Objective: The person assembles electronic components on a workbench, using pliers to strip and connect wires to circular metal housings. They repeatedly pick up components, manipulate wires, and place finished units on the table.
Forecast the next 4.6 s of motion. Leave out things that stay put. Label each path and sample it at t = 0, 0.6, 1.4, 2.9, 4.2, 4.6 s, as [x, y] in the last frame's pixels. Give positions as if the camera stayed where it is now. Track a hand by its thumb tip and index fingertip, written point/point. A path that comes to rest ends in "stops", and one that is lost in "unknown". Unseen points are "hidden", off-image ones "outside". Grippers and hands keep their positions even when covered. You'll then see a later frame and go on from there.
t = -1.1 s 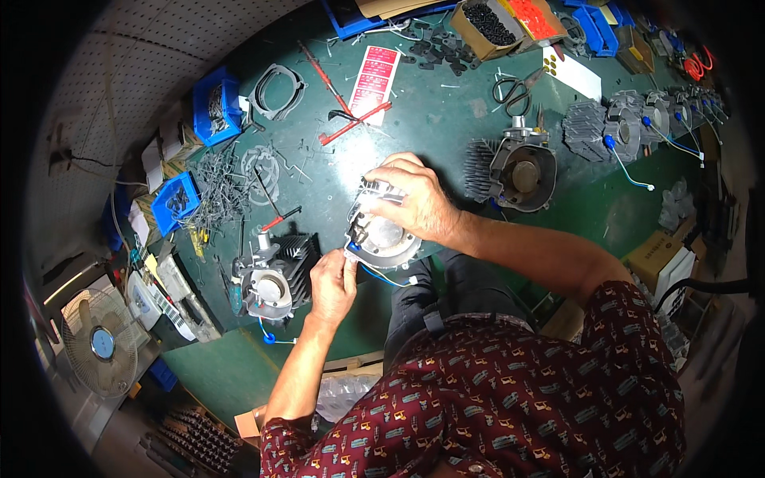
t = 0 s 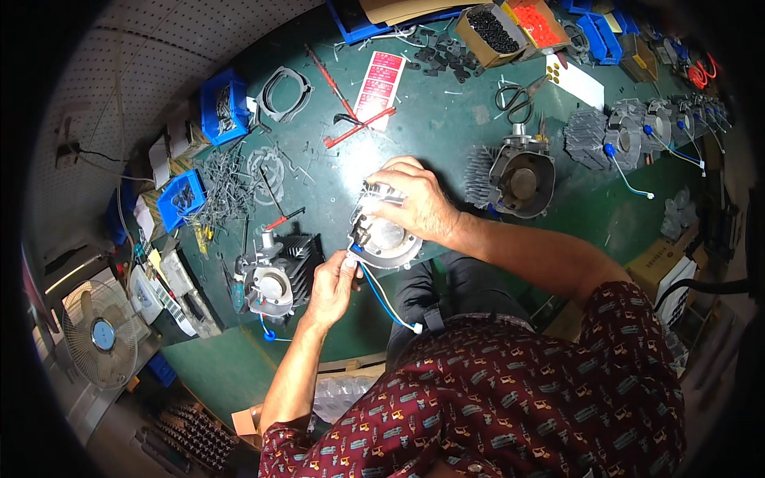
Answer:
finned round metal housing: [279, 280] [279, 280] [279, 280] [279, 280] [283, 271] [291, 269]
blue connector with wires: [270, 336] [270, 336] [271, 324] [266, 328] [275, 286] [274, 291]
left hand: [355, 260]/[358, 268] [348, 251]/[362, 263] [277, 320]/[258, 311] [264, 325]/[266, 313] [272, 289]/[270, 280] [269, 297]/[268, 292]
right hand: [371, 213]/[373, 181] [374, 208]/[367, 178] [319, 362]/[318, 350] [282, 341]/[285, 349] [261, 263]/[264, 224] [268, 260]/[264, 237]

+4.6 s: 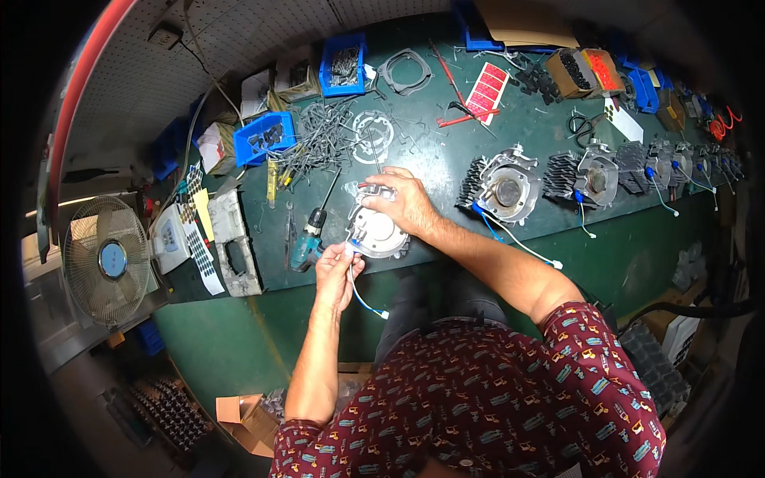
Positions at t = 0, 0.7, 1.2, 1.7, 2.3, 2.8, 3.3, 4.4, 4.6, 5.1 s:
left hand: [348, 250]/[348, 246] [352, 259]/[346, 245] [352, 254]/[352, 243] [353, 256]/[354, 253] [351, 255]/[354, 253] [347, 252]/[351, 250] [344, 251]/[349, 260] [350, 253]/[351, 266] [347, 251]/[349, 262] [352, 253]/[355, 264]

